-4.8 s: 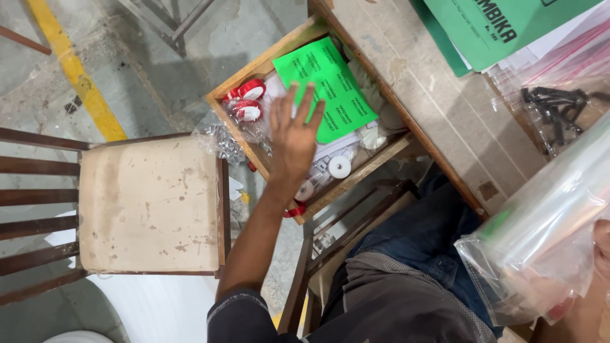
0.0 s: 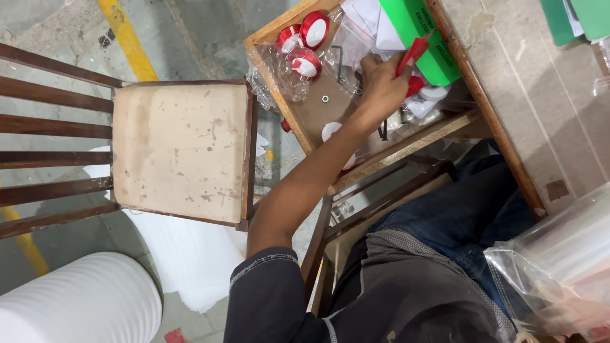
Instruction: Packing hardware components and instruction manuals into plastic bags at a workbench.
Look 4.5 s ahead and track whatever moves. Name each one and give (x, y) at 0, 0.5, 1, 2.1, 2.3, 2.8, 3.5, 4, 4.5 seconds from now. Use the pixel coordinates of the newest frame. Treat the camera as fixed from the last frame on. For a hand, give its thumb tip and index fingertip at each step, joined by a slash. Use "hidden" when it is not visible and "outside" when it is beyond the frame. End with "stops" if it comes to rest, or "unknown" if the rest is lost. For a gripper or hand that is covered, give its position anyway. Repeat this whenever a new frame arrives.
wooden drawer: (353, 95) (353, 95) (345, 103) (346, 96) (348, 93) (335, 113) (341, 105) stops
bundle of clear plastic bags: hidden hidden (501, 167) (328, 112) (331, 96) (345, 78) (356, 84) (362, 97) (362, 97)
small red hardware pouch: (412, 57) (344, 88) (245, 105) (234, 104) (241, 109) (259, 119) (257, 127) (241, 111) (236, 136)
bright green label sheet: (424, 38) (405, 37) (405, 37) (405, 37) (405, 37) hidden hidden hidden hidden
folded white papers: (374, 24) (374, 62) (374, 62) (374, 62) hidden hidden hidden hidden hidden
left hand: (411, 64)/(409, 55) (341, 100)/(348, 73) (257, 101)/(233, 94) (268, 111)/(262, 99) (269, 114)/(266, 101) (272, 120)/(265, 113) (269, 114)/(248, 109) (263, 98)/(256, 105) (258, 129)/(251, 123)

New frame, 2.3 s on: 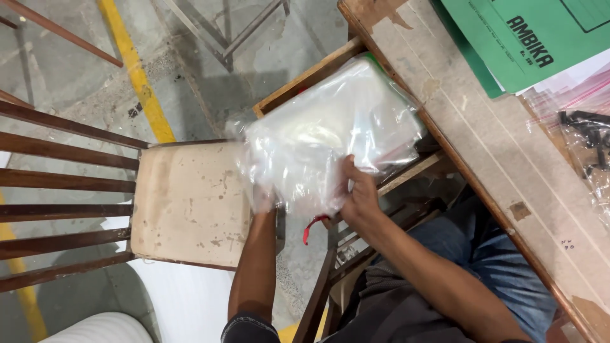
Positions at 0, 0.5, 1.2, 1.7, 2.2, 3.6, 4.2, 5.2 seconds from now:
wooden drawer: (345, 131) (335, 149) (339, 142) (340, 141) (338, 144) (365, 118) (370, 123) hidden
bundle of clear plastic bags: (329, 133) (342, 119) (351, 124) (354, 132) (354, 132) hidden hidden hidden
small red hardware pouch: (254, 148) (269, 156) (267, 163) (254, 150) (249, 170) (339, 106) (361, 107) outside
left hand: (277, 151)/(275, 141) (280, 156)/(274, 150) (277, 152)/(260, 148) (272, 138)/(267, 144) (268, 163)/(262, 160) (353, 101)/(353, 91) (368, 111)/(371, 108) outside
right hand: (354, 156)/(340, 163) (380, 124)/(374, 123) (389, 129)/(388, 123) (389, 196)/(417, 161) (390, 203)/(406, 169) (448, 276)/(445, 256) (464, 281)/(459, 260) outside

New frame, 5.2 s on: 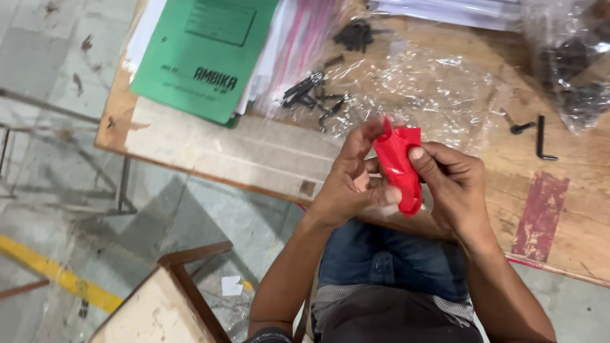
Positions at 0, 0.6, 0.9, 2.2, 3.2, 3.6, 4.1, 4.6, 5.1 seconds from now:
small red hardware pouch: (400, 164) (433, 163) (433, 162) (423, 152) (418, 148) (420, 121) (463, 118) (458, 130) (442, 130)
black Allen key and bolts: (536, 135) (536, 135) (536, 135) (521, 103) (509, 106) (503, 110) (507, 115) (512, 120) (494, 112)
left hand: (396, 192)/(381, 121) (423, 190)/(418, 162) (423, 185)/(413, 139) (402, 162)/(390, 136) (393, 160)/(381, 135) (400, 140)/(402, 117) (450, 126)/(455, 104) (460, 118)/(429, 65) (456, 132)/(418, 90)
right hand: (417, 154)/(406, 148) (479, 162)/(469, 157) (482, 152)/(472, 145) (511, 114)/(522, 95) (581, 84)/(502, 81) (524, 114)/(503, 111) (512, 123)/(496, 137) (499, 132)/(494, 116) (475, 141)/(482, 127)

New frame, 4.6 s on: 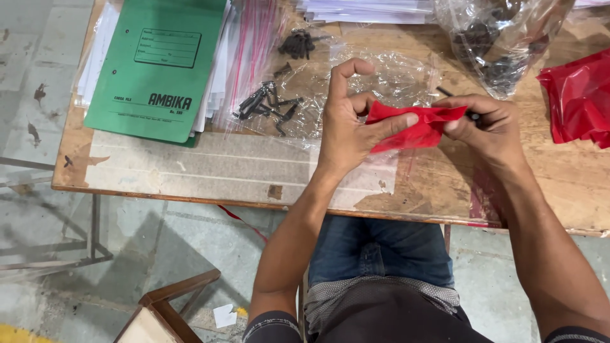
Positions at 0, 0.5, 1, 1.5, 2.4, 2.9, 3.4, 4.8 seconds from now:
small red hardware pouch: (412, 126) (397, 127) (407, 121) (402, 119) (407, 111) (389, 99) (389, 115) (422, 116)
black Allen key and bolts: (462, 108) (443, 102) (423, 109) (425, 107) (421, 176) (421, 145) (431, 130) hidden
left hand: (409, 116)/(372, 68) (408, 130)/(367, 93) (398, 129)/(399, 105) (376, 123)/(380, 98) (393, 121)/(396, 96) (413, 128)/(403, 128) (418, 134)/(416, 117) (411, 150)/(397, 111)
right hand: (451, 122)/(445, 107) (431, 133)/(434, 119) (432, 126)/(418, 118) (427, 126)/(419, 119) (417, 165)/(394, 130) (429, 133)/(416, 133) (450, 107)/(435, 110) (403, 157)/(412, 135)

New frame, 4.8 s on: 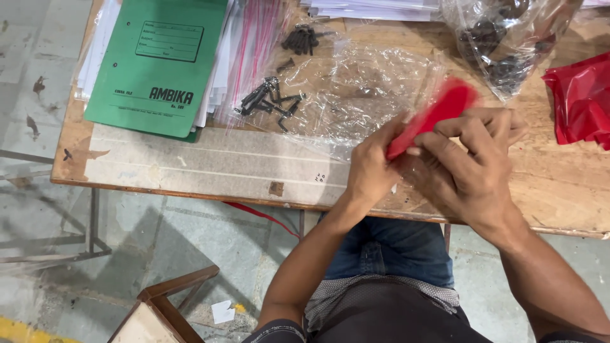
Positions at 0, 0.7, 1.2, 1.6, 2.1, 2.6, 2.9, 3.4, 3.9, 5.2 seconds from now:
small red hardware pouch: (431, 116) (420, 138) (411, 114) (430, 112) (419, 153) (434, 138) (425, 153) (443, 129) (435, 111) (437, 109)
left hand: (419, 151)/(405, 111) (402, 145)/(394, 105) (411, 136)/(407, 121) (416, 136)/(406, 115) (408, 146)/(395, 115) (403, 141)/(399, 123) (404, 142)/(400, 122) (394, 134)/(398, 120) (399, 134)/(400, 124) (405, 136)/(402, 122)
right hand: (412, 159)/(422, 136) (482, 148)/(437, 82) (425, 126)/(419, 114) (431, 130)/(429, 118) (422, 148)/(420, 121) (422, 149)/(421, 124) (424, 155)/(423, 127) (436, 130)/(439, 119) (438, 122)/(437, 108) (438, 125)/(438, 114)

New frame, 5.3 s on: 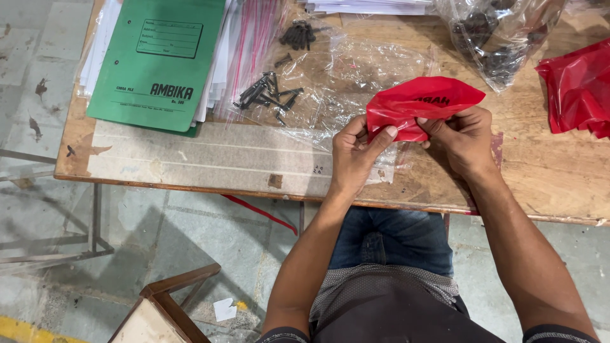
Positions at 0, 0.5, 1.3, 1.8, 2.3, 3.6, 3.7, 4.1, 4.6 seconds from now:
small red hardware pouch: (421, 106) (427, 122) (419, 117) (428, 129) (426, 124) (395, 94) (397, 94) (407, 101) (373, 128)
left hand: (391, 131)/(389, 119) (390, 131)/(387, 118) (397, 138)/(390, 120) (393, 140)/(389, 120) (395, 140)/(391, 118) (379, 121)/(384, 116) (384, 122)/(387, 117) (397, 122)/(402, 124) (369, 134)/(366, 119)
right hand: (424, 120)/(424, 110) (423, 128)/(430, 105) (425, 123)/(423, 113) (424, 125)/(426, 113) (432, 125)/(439, 100) (426, 113)/(424, 109) (427, 112)/(424, 108) (437, 110)/(438, 105) (400, 114)/(396, 100)

